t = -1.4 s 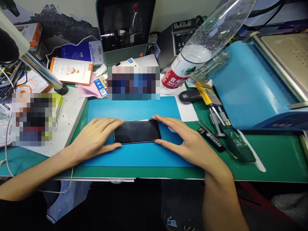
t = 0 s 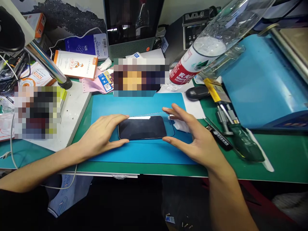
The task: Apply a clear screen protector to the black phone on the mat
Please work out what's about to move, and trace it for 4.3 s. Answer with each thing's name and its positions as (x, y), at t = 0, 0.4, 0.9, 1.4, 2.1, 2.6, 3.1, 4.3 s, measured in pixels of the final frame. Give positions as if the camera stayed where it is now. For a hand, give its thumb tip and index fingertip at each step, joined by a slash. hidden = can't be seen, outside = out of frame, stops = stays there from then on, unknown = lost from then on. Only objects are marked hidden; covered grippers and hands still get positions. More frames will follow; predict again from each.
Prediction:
right hand: (163, 136)/(174, 104) (161, 137)/(172, 105) (160, 136)/(166, 107) (160, 137)/(165, 108) (159, 136)/(163, 109) (159, 136)/(161, 109) (159, 135)/(159, 111) (159, 136)/(158, 112)

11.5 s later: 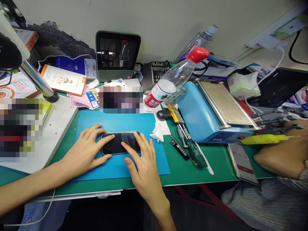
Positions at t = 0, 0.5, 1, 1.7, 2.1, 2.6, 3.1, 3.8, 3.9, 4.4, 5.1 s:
right hand: (126, 157)/(122, 143) (141, 153)/(137, 143) (124, 161)/(125, 144) (129, 161)/(127, 146) (135, 160)/(130, 147) (132, 157)/(133, 138) (137, 144)/(135, 132) (132, 157)/(131, 144) (130, 160)/(130, 145) (135, 163)/(132, 150) (129, 165)/(127, 149)

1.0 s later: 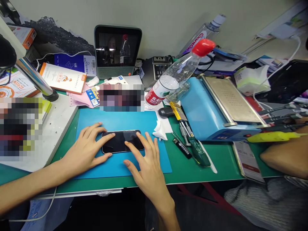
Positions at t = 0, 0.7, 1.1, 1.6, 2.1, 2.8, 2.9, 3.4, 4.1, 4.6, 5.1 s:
right hand: (125, 160)/(126, 142) (130, 160)/(127, 145) (135, 159)/(131, 146) (132, 155)/(133, 136) (138, 143)/(135, 131) (132, 156)/(131, 143) (130, 158)/(130, 144) (135, 161)/(132, 148) (130, 163)/(127, 148) (136, 161)/(133, 146) (132, 150)/(133, 130)

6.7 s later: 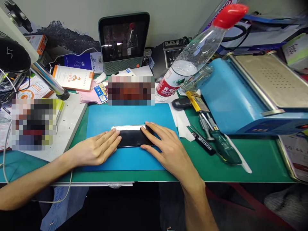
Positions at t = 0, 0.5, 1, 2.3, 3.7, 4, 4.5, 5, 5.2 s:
left hand: (112, 147)/(124, 140) (112, 147)/(124, 140) (111, 147)/(125, 140) (111, 145)/(127, 141) (120, 148)/(118, 114) (122, 149)/(119, 122) (121, 147)/(116, 127) stops
right hand: (143, 145)/(139, 127) (143, 145)/(140, 128) (143, 145)/(140, 129) (143, 145)/(141, 128) (145, 145)/(147, 124) (144, 145)/(146, 124) (144, 145)/(146, 123) stops

